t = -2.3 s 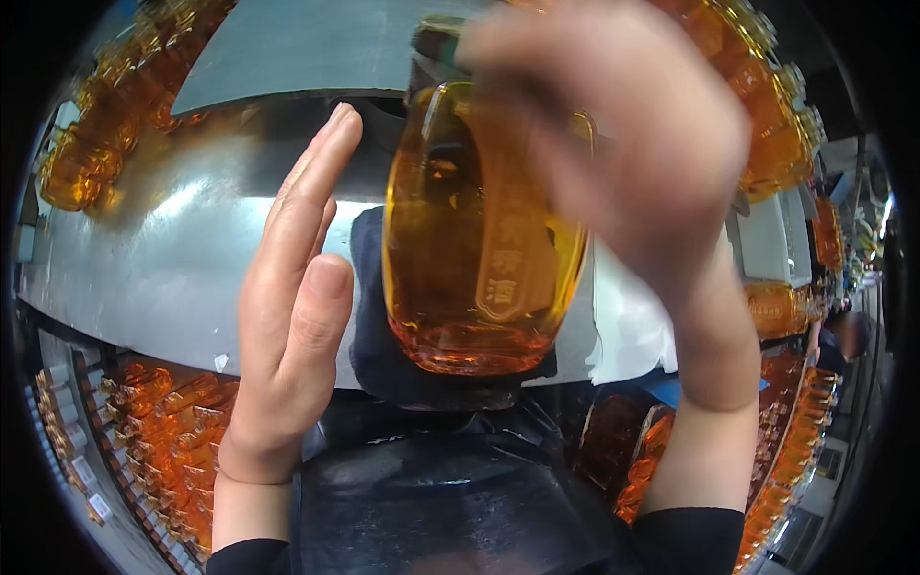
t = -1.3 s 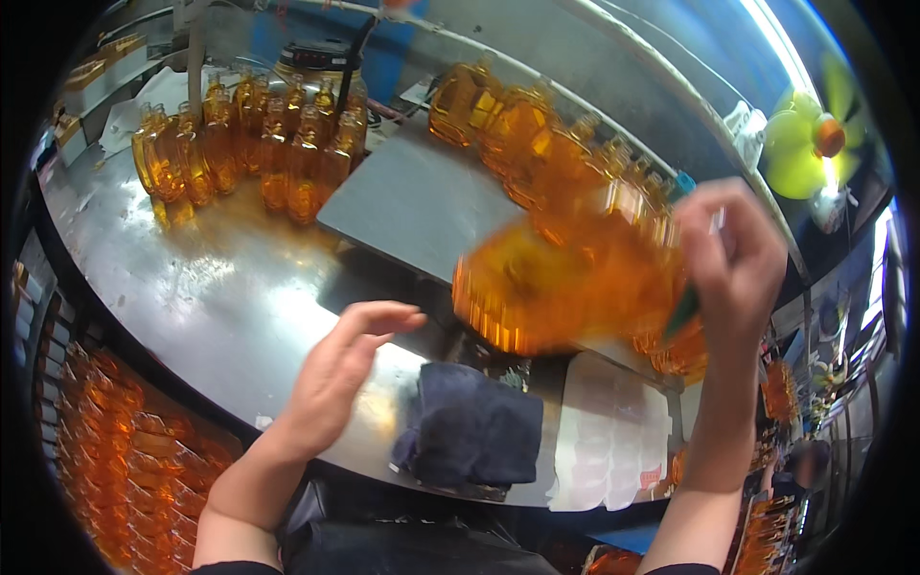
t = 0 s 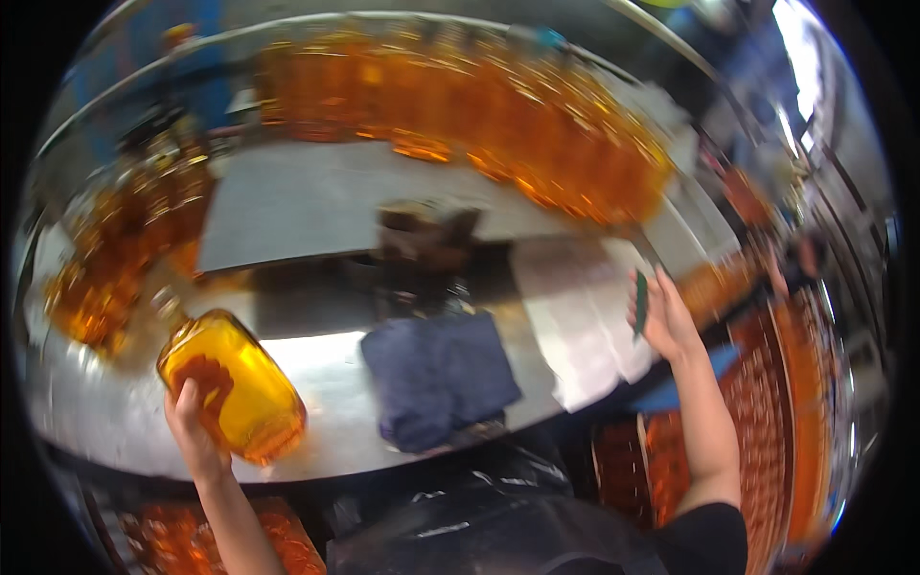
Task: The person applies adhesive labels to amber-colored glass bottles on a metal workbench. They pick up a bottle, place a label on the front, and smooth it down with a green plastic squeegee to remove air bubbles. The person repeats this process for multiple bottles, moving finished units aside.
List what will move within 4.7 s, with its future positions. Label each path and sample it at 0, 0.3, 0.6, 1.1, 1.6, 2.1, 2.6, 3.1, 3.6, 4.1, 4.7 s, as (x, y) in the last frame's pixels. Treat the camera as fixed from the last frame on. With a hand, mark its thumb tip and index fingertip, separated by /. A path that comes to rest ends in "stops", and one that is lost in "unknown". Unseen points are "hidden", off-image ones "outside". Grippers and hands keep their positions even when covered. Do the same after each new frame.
amber glass bottle: (233, 382) (396, 336) (405, 327) (419, 317) (447, 319) stops
green plastic squeegee: (640, 303) (634, 377) (634, 374) hidden hidden hidden (535, 350) (534, 353) (540, 359) (582, 306) (563, 282)
pink label with gold lettering: hidden (659, 329) (651, 332) (603, 375) (481, 292) (462, 303) stops
left hand: (187, 375)/(194, 352) (326, 281)/(358, 281) (365, 266)/(374, 264) (402, 310)/(363, 263) (438, 342)/(375, 270) (452, 355)/(444, 259) (464, 347)/(434, 255) (461, 355)/(437, 258) (456, 353)/(433, 255) (391, 321)/(368, 253) (442, 342)/(426, 254)
right hand: (662, 264)/(630, 274) (630, 343)/(632, 332) (640, 336)/(645, 346) (594, 410)/(598, 384) (522, 313)/(500, 295) (482, 361)/(464, 267) (487, 360)/(463, 263) (485, 361)/(462, 269) (487, 363)/(459, 266) (552, 235)/(515, 222) (562, 253)/(540, 236)

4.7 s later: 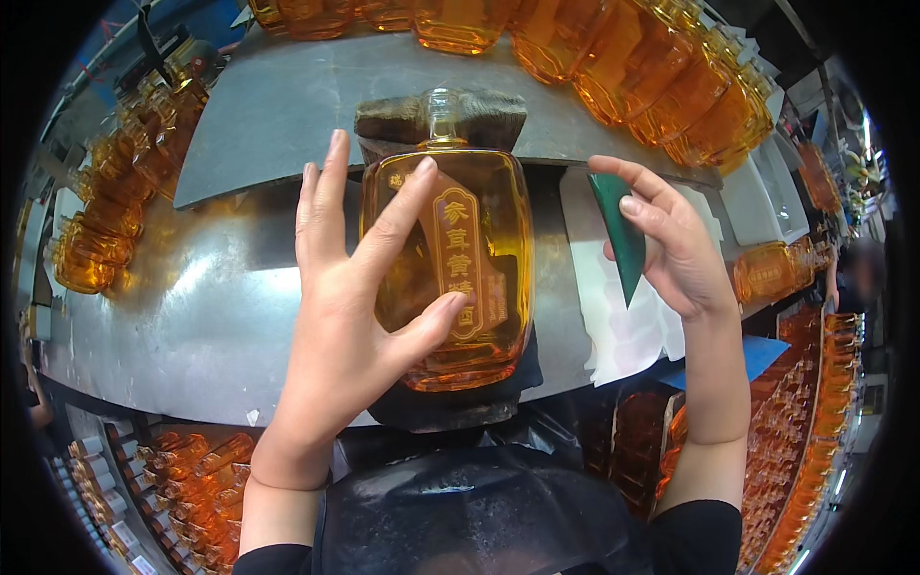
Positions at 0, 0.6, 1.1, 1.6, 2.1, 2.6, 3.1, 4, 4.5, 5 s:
amber glass bottle: (448, 264) (448, 264) (448, 264) (448, 264) (448, 264) (524, 356) (233, 5) (196, 41) hidden hidden
amber glass bottle: hidden hidden hidden hidden hidden (159, 174) (159, 174) (180, 328) (439, 265) (434, 272)
green plastic squeegee: (620, 233) (606, 222) (482, 335) (503, 298) (453, 189) (332, 15) outside (669, 196) (629, 425) (628, 416)
white cover paper sheet: (618, 295) (618, 295) (618, 295) (618, 295) (618, 295) (618, 295) (618, 295) (618, 295) (618, 295) (675, 292)
left hand: (438, 297)/(418, 176) (440, 301)/(405, 161) (437, 366)/(332, 194) (388, 375)/(344, 216) (326, 306)/(331, 228) (503, 404)/(521, 240) (200, 327)/(198, 298) (177, 331)/(169, 318) (380, 205)/(393, 186) (450, 398)/(341, 254)
right hand: (625, 194)/(596, 162) (608, 220)/(613, 163) (487, 383)/(470, 379) (530, 278)/(507, 266) (471, 241)/(437, 214) (592, 310)/(609, 270) outside (690, 130)/(637, 155) (603, 388)/(615, 367) (601, 385)/(613, 377)

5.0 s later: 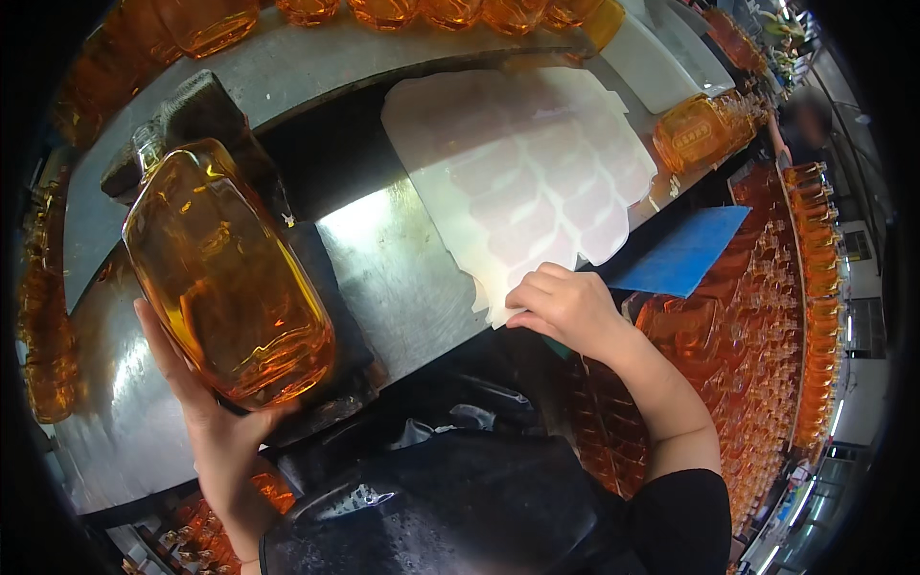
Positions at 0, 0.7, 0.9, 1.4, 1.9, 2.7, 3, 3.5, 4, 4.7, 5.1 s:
amber glass bottle: (230, 276) (236, 286) (236, 286) (236, 286) (229, 283) (219, 303) (235, 279) (199, 285) stops
green plastic squeegee: (561, 346) (600, 192) (607, 160) (770, 68) (670, 198) (651, 193) (645, 168) (286, 264) (313, 350) (320, 338) (321, 331)
pink label with gold lettering: hidden hidden hidden (641, 184) (636, 184) (633, 173) (609, 95) (207, 273) (229, 264) (216, 269) (219, 266)
white cover paper sheet: (517, 180) (580, 111) (601, 125) (736, 94) hidden hidden hidden hidden hidden hidden hidden
left hand: (302, 399)/(146, 299) (142, 383)/(119, 337) (142, 369)/(125, 326) (150, 316)/(143, 274) (144, 361)/(147, 300) (121, 379)/(121, 315) (300, 392)/(144, 292) (259, 358)/(173, 263) (246, 339)/(164, 221) (255, 337)/(168, 216) (254, 336)/(169, 213)
right hand: (515, 320)/(524, 307) (582, 146)/(603, 111) (603, 112)/(613, 105) (756, 27)/(757, 20) (659, 159)/(658, 164) (651, 161)/(658, 168) (625, 96)/(636, 102) (197, 229)/(214, 203) (284, 335)/(196, 218) (280, 328)/(195, 209) (282, 332)/(202, 205)

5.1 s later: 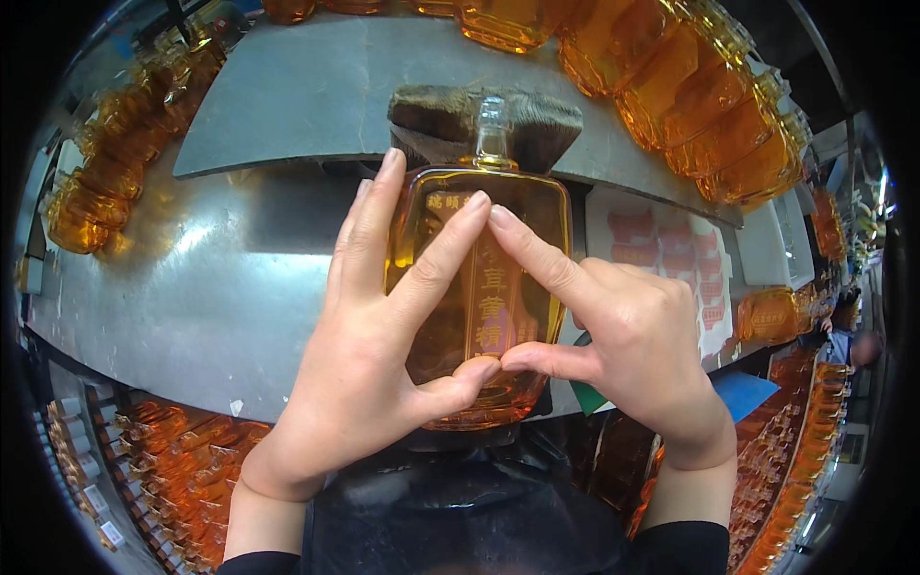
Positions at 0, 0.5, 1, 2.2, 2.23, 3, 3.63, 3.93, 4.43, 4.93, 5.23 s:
amber glass bottle: (479, 295) (479, 295) (479, 295) (470, 306) (497, 324) outside hidden hidden hidden hidden hidden
amber glass bottle: hidden hidden hidden hidden hidden (228, 106) (193, 348) (326, 368) (422, 257) (469, 261) (474, 275)
green plastic squeegee: (588, 391) (599, 394) (511, 119) (637, 238) (659, 222) outside (676, 254) (682, 376) (687, 379) (697, 384) hidden
pink label with gold lettering: (490, 285) (493, 280) (493, 280) (502, 289) (533, 321) hidden hidden hidden hidden hidden hidden
pink label with gold lettering: hidden hidden hidden hidden hidden hidden hidden hidden (629, 386) (633, 263) (554, 282)
left hand: (475, 355)/(472, 204) (472, 344)/(468, 195) (481, 370)/(421, 176) (384, 193)/(439, 182) (405, 212)/(464, 191) (245, 147)/(190, 129) (199, 360)/(188, 328) (247, 385)/(282, 285) (358, 240)/(347, 183) (446, 374)/(390, 223) (447, 390)/(395, 241)
right hand: (515, 367)/(506, 222) (522, 333)/(530, 185) (532, 149)/(487, 68) (640, 239)/(629, 180) (631, 245)/(623, 179) outside (703, 242)/(659, 250) (701, 350)/(688, 347) (609, 418)/(626, 384) (674, 323)/(663, 292) (567, 341)/(548, 329)

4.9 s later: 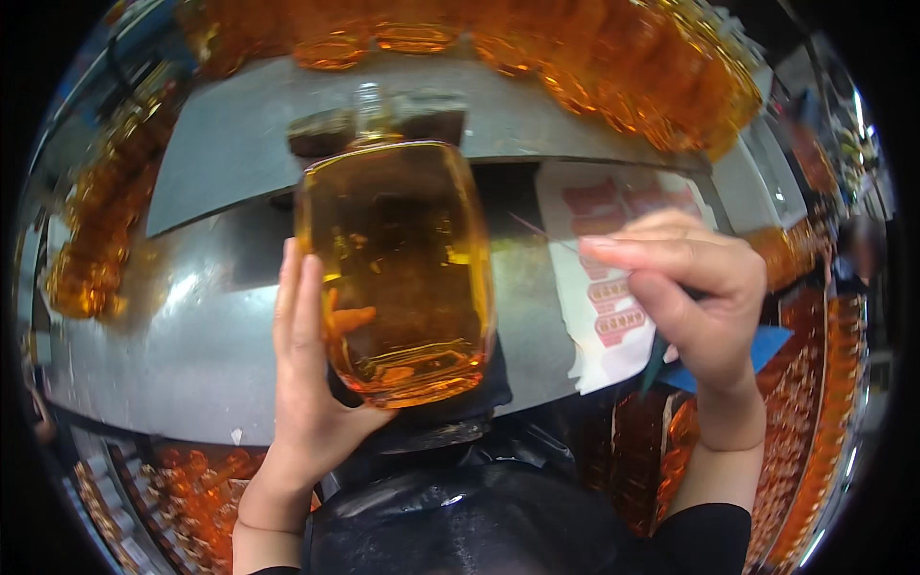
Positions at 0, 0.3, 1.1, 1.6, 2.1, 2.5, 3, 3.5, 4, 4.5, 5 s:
green plastic squeegee: (657, 356) hidden hidden (533, 350) (514, 367) (516, 366) (518, 367) (603, 135) (362, 174) (480, 187) (390, 277)
pink label with gold lettering: (553, 237) (442, 278) (409, 273) (402, 273) (393, 266) (401, 268) stops
left hand: (407, 382)/(309, 251) (405, 398)/(312, 268) (389, 334)/(383, 232) (368, 301)/(273, 176) (404, 331)/(348, 190) (393, 329)/(365, 207) (402, 332)/(343, 193) (409, 345)/(375, 219) (413, 361)/(319, 205) (375, 335)/(292, 206) (405, 347)/(293, 216)
right hand: (618, 293)/(595, 262) (474, 334)/(448, 326) (463, 401)/(440, 299) (457, 332)/(442, 170) (437, 345)/(385, 198) (448, 344)/(405, 211) (458, 347)/(419, 215) (609, 82)/(586, 69) (393, 170)/(336, 117) (497, 236)/(452, 224) (422, 269)/(386, 229)

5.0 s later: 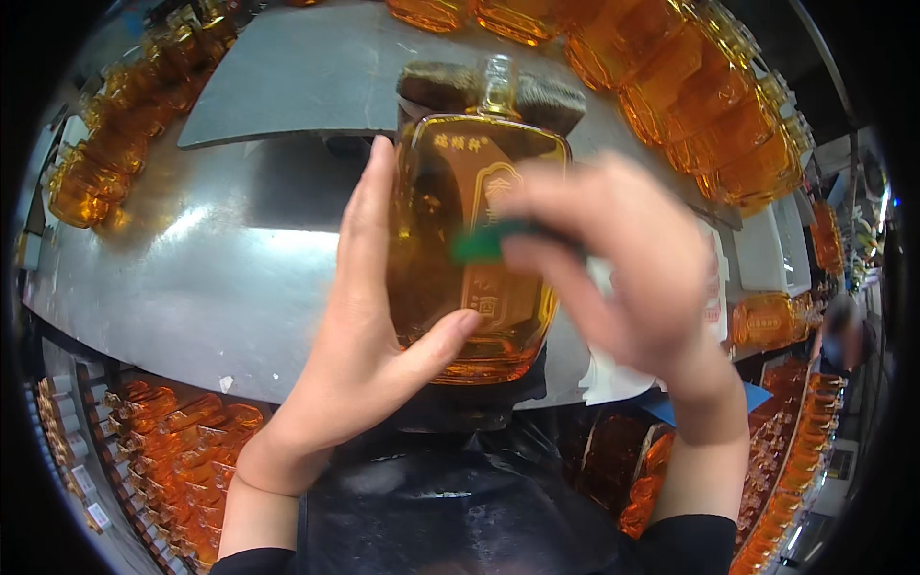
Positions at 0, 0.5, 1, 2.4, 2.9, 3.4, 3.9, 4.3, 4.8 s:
amber glass bottle: (474, 247) (474, 247) (524, 278) hidden hidden hidden hidden hidden hidden
amber glass bottle: hidden hidden hidden (182, 147) (341, 267) (479, 257) stops
green plastic squeegee: (506, 240) (445, 135) (699, 221) (722, 258) (632, 425) (631, 445) (625, 431) (617, 412) (596, 368)
pink label with gold lettering: hidden hidden hidden hidden (625, 345) (630, 374) (494, 264) (502, 265) (495, 246)
left hand: (472, 317)/(392, 150) (345, 243)/(347, 151) (482, 195)/(488, 159) (173, 160)/(160, 150) (203, 199)/(271, 165) (415, 319)/(362, 163) (459, 387)/(395, 219) (466, 316)/(485, 172) (476, 310)/(483, 159)
right hand: (534, 241)/(525, 192) (497, 139)/(480, 103) (675, 232)/(677, 176) (714, 136)/(695, 143) (614, 390)/(633, 350) (635, 397)/(636, 386) (553, 346)/(542, 319) (508, 344)/(524, 208) (510, 338)/(521, 179)

